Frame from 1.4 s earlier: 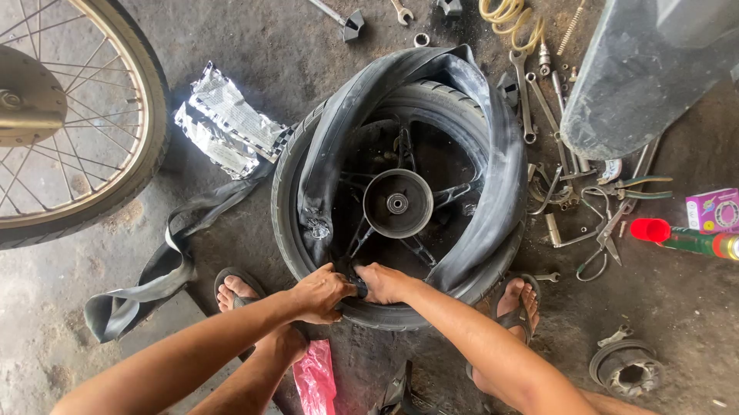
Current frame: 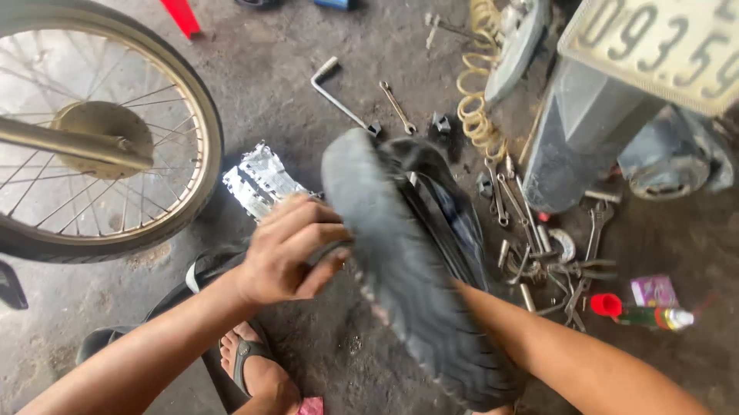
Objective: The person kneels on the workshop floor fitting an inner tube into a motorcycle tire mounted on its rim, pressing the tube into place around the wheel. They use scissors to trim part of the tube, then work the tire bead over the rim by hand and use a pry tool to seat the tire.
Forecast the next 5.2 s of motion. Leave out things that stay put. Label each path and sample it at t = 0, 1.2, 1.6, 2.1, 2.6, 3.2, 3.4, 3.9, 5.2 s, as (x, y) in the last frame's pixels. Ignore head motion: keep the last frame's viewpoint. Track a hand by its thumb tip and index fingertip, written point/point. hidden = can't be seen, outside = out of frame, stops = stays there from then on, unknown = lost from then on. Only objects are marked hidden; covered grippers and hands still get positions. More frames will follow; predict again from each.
black motorcycle wheel with tire: (416, 271) (487, 250) (403, 285) (377, 273) (361, 231) (356, 230) (355, 228) (358, 227) (319, 233)
gray rubber inner tube with patch: (445, 202) hidden (468, 238) (461, 244) (429, 201) (424, 200) (421, 199) (426, 199) (279, 166)
left hand: (342, 247)/(340, 233) (368, 155)/(387, 150) (317, 180)/(332, 207) (270, 286)/(277, 290) (304, 289)/(300, 261) (329, 342)/(333, 312) (330, 341)/(335, 313) (333, 337)/(338, 308) (310, 316)/(306, 312)
right hand: (383, 270)/(374, 270) (486, 226)/(450, 240) (374, 320)/(365, 303) (346, 372)/(346, 355) (351, 320)/(344, 304) (346, 318)/(340, 314) (345, 313)/(342, 309) (349, 312)/(342, 303) (525, 290)/(529, 286)

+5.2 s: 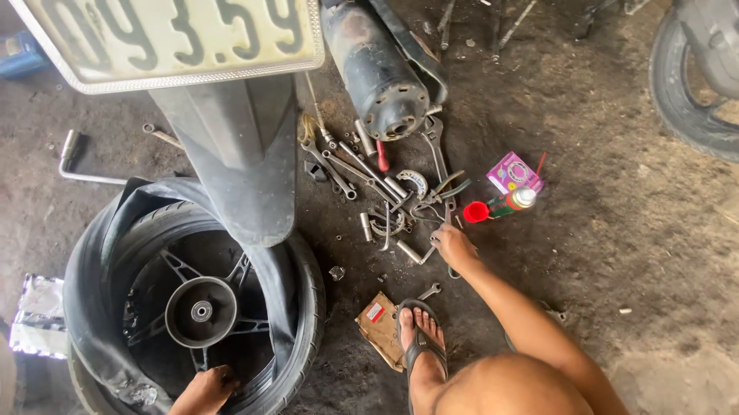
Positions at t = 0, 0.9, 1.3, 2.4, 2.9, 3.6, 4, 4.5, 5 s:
black motorcycle wheel with tire: (201, 311) (222, 289) (225, 286) (224, 286) (226, 285) (225, 286) (226, 286) (228, 286) (235, 286)
gray rubber inner tube with patch: (98, 277) (272, 223) (269, 218) (275, 221) (277, 218) (275, 218) (278, 218) (284, 218) (294, 219)
left hand: (236, 401)/(232, 398) (209, 410)/(217, 366) outside/(218, 371) outside/(219, 370) outside/(219, 367) outside/(219, 368) outside/(215, 368) outside/(209, 370) outside/(201, 369)
right hand: (432, 242)/(434, 236) (254, 343)/(256, 332) (253, 354)/(254, 348) (255, 361)/(256, 356) (249, 364)/(254, 356) (247, 364)/(253, 354) (229, 345)/(261, 347) (226, 353)/(247, 350) (225, 356)/(244, 352)

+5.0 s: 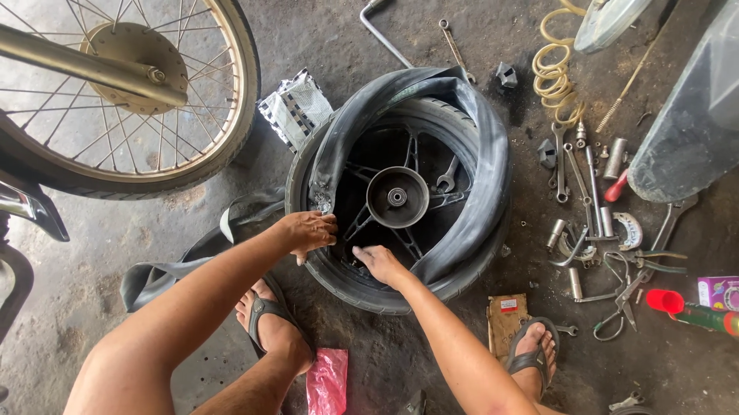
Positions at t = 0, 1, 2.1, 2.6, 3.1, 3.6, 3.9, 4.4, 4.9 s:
black motorcycle wheel with tire: (397, 198) (404, 206) (397, 204) (397, 205) (395, 203) (396, 207) (392, 208) (389, 211) (390, 218)
gray rubber inner tube with patch: (491, 179) (430, 276) (447, 298) (443, 275) (446, 279) (446, 284) (451, 295) (482, 281) (500, 271)
left hand: (299, 266)/(334, 243) (332, 255)/(345, 249) (365, 286)/(361, 289) (381, 314)/(373, 294) (376, 318)/(377, 282) (361, 315)/(366, 302) (361, 313)/(366, 300) (358, 320)/(364, 302) (344, 329)/(355, 310)
right hand: (355, 246)/(363, 253) (446, 261)/(457, 246) (380, 291)/(376, 295) (395, 271)/(394, 263) (387, 263)/(394, 270) (389, 277)/(386, 265) (377, 287)/(372, 277) (334, 281)/(337, 273) (341, 287)/(348, 286)

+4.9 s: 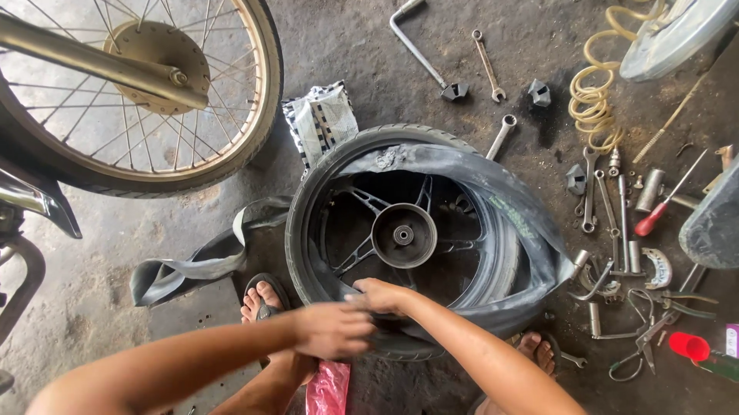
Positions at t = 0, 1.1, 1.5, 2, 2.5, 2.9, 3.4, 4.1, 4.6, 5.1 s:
gray rubber inner tube with patch: (514, 302) (522, 280) (526, 279) (531, 276) (523, 264) (500, 302) (474, 326) (491, 280) stops
left hand: (349, 352)/(361, 333) (322, 309)/(350, 293) (322, 316)/(340, 304) (315, 312)/(331, 299) (284, 304)/(318, 283) (302, 237)/(318, 226) (326, 346)/(333, 333) (360, 347)/(370, 326) (369, 363)/(371, 330) (362, 339)/(363, 331)
right hand: (347, 304)/(354, 302) (391, 324)/(383, 305) (376, 312)/(364, 297) (373, 315)/(361, 306) (374, 314)/(370, 289) (421, 390)/(422, 345) (380, 365)/(374, 364) (420, 285)/(419, 283) (400, 311)/(407, 293) (384, 321)/(381, 308)

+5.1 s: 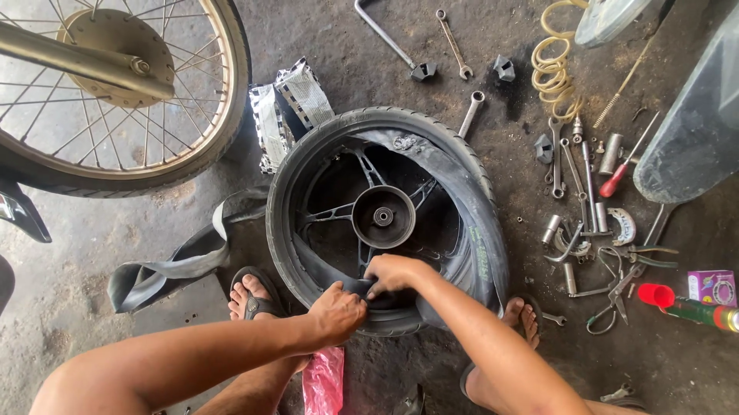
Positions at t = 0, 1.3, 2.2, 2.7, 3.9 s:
black motorcycle wheel with tire: (383, 217) (388, 220) (391, 227) (392, 227) (399, 229)
gray rubber inner tube with patch: (477, 254) (486, 254) (491, 255) (495, 253) (504, 189)
left hand: (350, 318)/(351, 311) (315, 314)/(337, 292) (315, 324)/(344, 303) (290, 292)/(309, 276) (315, 320)/(338, 300)
right hand: (371, 299)/(368, 287) (349, 302)/(353, 297) (350, 319)/(358, 315) (352, 348)/(357, 315) (351, 352)/(359, 308)

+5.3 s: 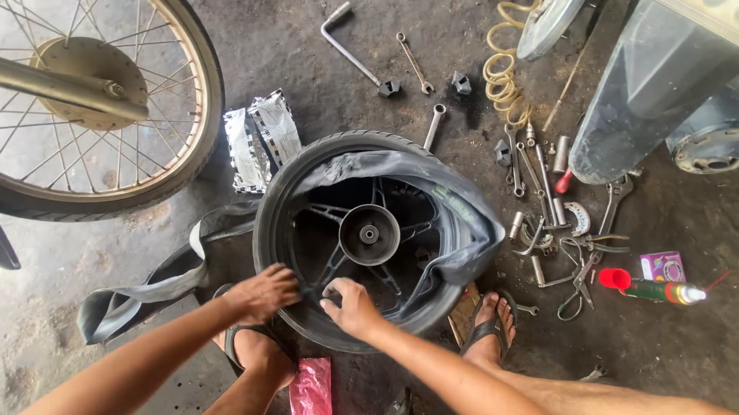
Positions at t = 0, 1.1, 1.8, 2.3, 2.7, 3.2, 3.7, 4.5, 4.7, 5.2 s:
gray rubber inner tube with patch: (473, 225) (443, 258) (438, 270) (450, 251) (456, 257) (440, 242) (445, 248) (442, 237) (434, 237) (426, 238)
left hand: (274, 311)/(297, 295) (315, 348)/(319, 335) (324, 347)/(353, 303) (349, 318)/(351, 291) (345, 310)/(344, 292) (325, 310)/(338, 281) (328, 305)/(339, 287) (343, 338)/(359, 305) (349, 342)/(351, 311) (340, 340)/(349, 317)
right hand: (325, 304)/(331, 293) (409, 359)/(390, 326) (385, 365)/(369, 333) (420, 316)/(408, 290) (459, 345)/(441, 323) (436, 251)/(435, 248) (405, 288)/(395, 279) (381, 290)/(378, 286) (379, 295)/(375, 286) (362, 316)/(359, 314)

